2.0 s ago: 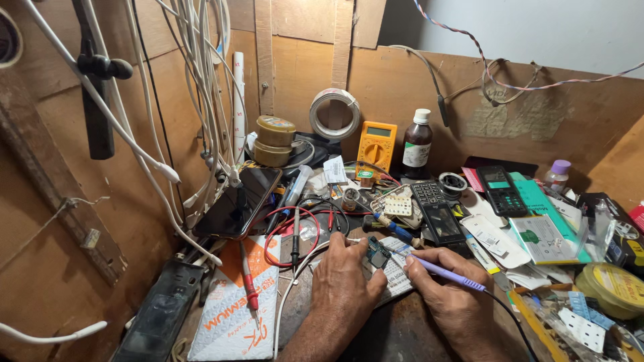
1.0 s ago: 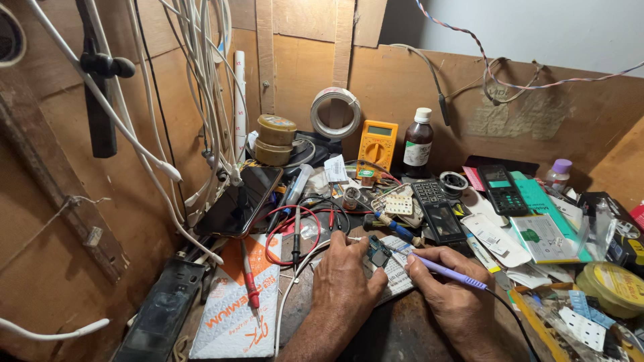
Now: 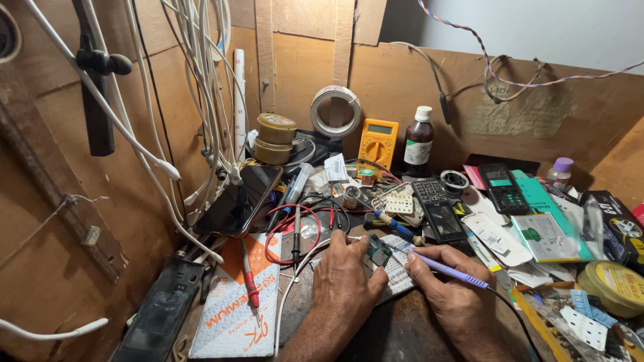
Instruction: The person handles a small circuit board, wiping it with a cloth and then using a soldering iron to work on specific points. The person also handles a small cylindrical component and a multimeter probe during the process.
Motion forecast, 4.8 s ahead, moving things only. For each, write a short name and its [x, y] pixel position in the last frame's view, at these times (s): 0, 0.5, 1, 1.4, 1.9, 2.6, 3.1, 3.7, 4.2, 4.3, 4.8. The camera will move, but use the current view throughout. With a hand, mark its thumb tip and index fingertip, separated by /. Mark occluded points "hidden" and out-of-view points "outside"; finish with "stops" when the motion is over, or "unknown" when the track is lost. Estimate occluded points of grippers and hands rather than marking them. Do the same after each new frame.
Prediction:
right hand: [410, 262]/[412, 254] [409, 262]/[411, 254] [412, 261]/[412, 254] [429, 251]/[426, 238] [409, 262]/[412, 254] stops

